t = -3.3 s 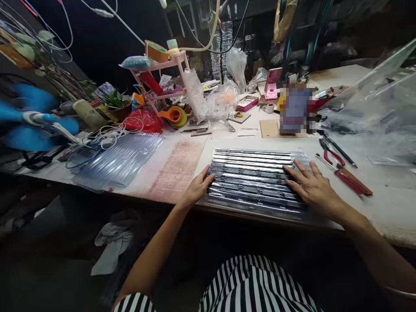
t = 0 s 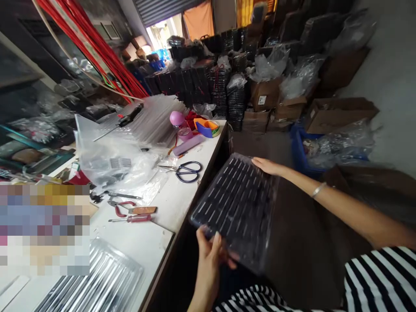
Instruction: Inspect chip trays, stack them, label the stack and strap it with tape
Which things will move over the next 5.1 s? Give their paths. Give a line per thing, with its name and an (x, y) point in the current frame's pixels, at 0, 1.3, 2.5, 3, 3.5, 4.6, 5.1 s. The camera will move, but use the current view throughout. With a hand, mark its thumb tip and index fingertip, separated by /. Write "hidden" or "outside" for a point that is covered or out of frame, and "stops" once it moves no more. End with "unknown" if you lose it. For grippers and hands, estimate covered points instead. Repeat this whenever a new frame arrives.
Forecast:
clear plastic chip trays with black strips: (235, 208) (253, 192) hidden hidden hidden hidden hidden
red-handled screwdriver: (133, 219) (133, 219) (124, 220) (154, 182) (162, 191) stops
black pen: (125, 196) (125, 196) (125, 196) (125, 196) (125, 196) (117, 210) (92, 231)
red-handled cutting pliers: (120, 206) (120, 206) (120, 206) (120, 206) (120, 206) (120, 206) (95, 218)
left hand: (220, 230)/(210, 227) (238, 213)/(242, 223) outside/(127, 275) outside/(118, 287) outside/(116, 289) outside/(117, 288) outside/(118, 286)

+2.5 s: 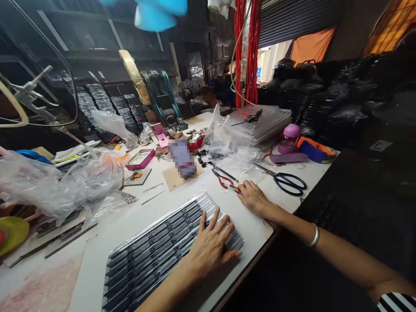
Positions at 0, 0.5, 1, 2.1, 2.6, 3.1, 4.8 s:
red-handled screwdriver: (234, 188) (263, 172) (269, 183) stops
black pen: (224, 172) (224, 172) (224, 172) (219, 178) (200, 182) (227, 182) (286, 172)
red-handled cutting pliers: (222, 179) (222, 179) (222, 179) (222, 179) (206, 174) (209, 177) (209, 177)
left hand: (241, 256)/(235, 230) (226, 254)/(226, 233) (230, 260)/(227, 234) (231, 260)/(227, 233) (229, 261)/(226, 233) (230, 260)/(227, 234) (231, 227)/(223, 221)
right hand: (239, 194)/(239, 193) (266, 180)/(264, 179) (232, 188)/(232, 187) (230, 182)/(226, 182) (207, 181)/(208, 180) (234, 185)/(234, 182) (262, 171)/(247, 172)

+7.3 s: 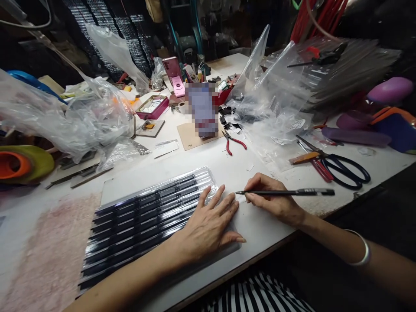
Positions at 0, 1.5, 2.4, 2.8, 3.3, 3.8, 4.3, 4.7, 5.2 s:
black pen: (286, 192) (279, 201) (282, 198) (279, 203) (280, 201) (281, 199) (280, 198) (295, 194) (279, 178)
right hand: (247, 195)/(247, 194) (245, 198)/(252, 205) (246, 197)/(251, 204) (245, 198)/(250, 207) (246, 197)/(252, 206) (247, 197)/(252, 204) (246, 197)/(252, 205) (267, 171)/(259, 165) (262, 162)/(259, 162)

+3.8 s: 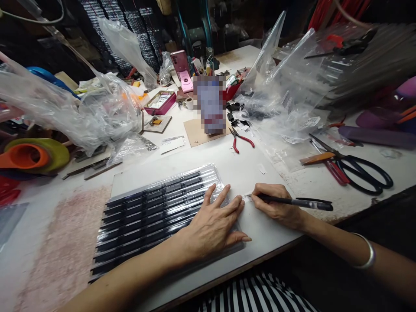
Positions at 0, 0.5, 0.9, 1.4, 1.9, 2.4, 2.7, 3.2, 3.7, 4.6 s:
black pen: (291, 201) (290, 200) (307, 197) (289, 179) (322, 200) (294, 197) (292, 197) stops
right hand: (254, 197)/(259, 205) (253, 197)/(259, 205) (277, 171)/(268, 164) (271, 161)/(268, 161) (276, 176)/(263, 167) (256, 194)/(256, 193) (253, 195)/(257, 200) (253, 196)/(257, 203) stops

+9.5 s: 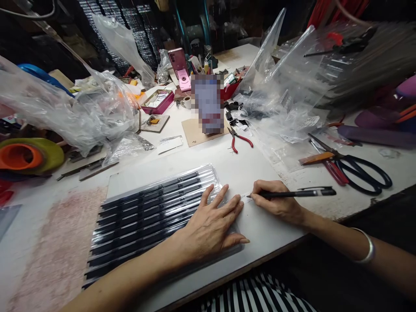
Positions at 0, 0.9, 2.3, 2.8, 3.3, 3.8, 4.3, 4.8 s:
black pen: (291, 194) (288, 197) (350, 190) (325, 195) (307, 199) (293, 202) (292, 206) (293, 205)
right hand: (253, 194)/(260, 201) (252, 195)/(260, 202) (280, 183)/(283, 187) unknown

